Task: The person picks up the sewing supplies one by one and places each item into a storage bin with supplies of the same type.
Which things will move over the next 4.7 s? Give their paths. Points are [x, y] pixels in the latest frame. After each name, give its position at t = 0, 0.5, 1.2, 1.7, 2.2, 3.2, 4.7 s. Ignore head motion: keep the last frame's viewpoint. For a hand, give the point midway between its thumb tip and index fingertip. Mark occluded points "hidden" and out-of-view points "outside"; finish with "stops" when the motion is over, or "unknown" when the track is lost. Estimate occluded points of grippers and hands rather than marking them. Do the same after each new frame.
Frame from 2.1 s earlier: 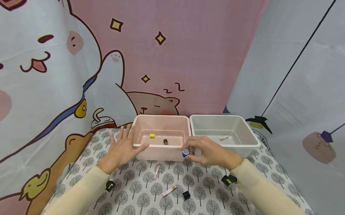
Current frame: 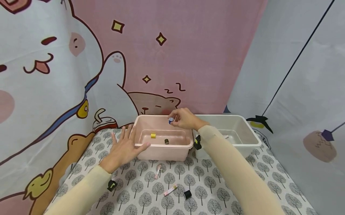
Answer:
blue thread spool: [171, 121] [172, 120] [170, 136] stops
right hand: [173, 122] [174, 119] [177, 120] [176, 124] [177, 135] [177, 152] [173, 186]

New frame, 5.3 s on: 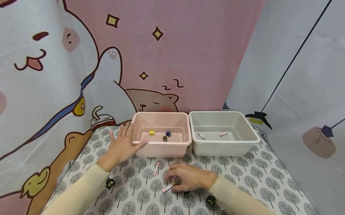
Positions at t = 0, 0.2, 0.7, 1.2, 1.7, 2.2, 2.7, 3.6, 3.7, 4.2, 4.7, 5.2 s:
pink and white sewing tool with yellow tip: [169, 188] [169, 188] [169, 187] [169, 187] [168, 187] [168, 185] [169, 181] [184, 161] [185, 160] [193, 145] [200, 135] [206, 126]
right hand: [171, 188] [171, 188] [173, 188] [173, 188] [173, 188] [174, 186] [174, 182] [190, 163] [191, 161] [199, 148] [206, 136] [212, 127]

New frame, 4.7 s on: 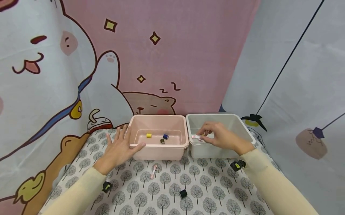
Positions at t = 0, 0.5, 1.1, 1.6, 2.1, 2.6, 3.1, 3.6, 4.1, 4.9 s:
pink and white sewing tool with yellow tip: [197, 137] [203, 128] [206, 118] [207, 115] [201, 135] stops
right hand: [203, 138] [209, 129] [212, 119] [212, 116] [211, 115] [210, 116] [209, 121] [208, 129] [206, 137] [201, 149]

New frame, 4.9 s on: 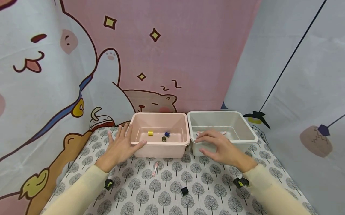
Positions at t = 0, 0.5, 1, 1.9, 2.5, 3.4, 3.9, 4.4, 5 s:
black thread spool: [184, 191] [184, 191] [184, 191] [184, 191] [184, 190] [184, 185] [184, 180] [184, 175] [183, 166]
right hand: [202, 147] [197, 156] [192, 169] [185, 191] [187, 193] [188, 188] [188, 183] [187, 178] [186, 168]

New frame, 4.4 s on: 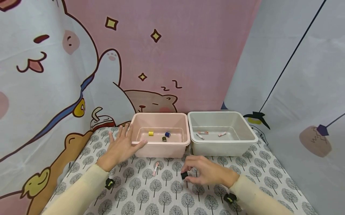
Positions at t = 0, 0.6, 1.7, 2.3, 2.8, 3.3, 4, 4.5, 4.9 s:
black thread spool: [184, 175] [183, 166] [179, 142] [176, 125] [174, 115] [173, 112] [172, 136] stops
right hand: [188, 177] [186, 168] [182, 144] [178, 126] [176, 116] [175, 113] [177, 111] [177, 113] [177, 118]

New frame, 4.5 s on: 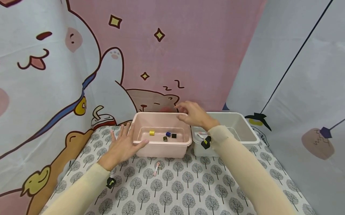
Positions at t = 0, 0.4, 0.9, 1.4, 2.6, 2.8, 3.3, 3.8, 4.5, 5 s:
right hand: [179, 113] [179, 118] [178, 131] [175, 140] [164, 168] [164, 170] [161, 172] [160, 173] [163, 175] [164, 173]

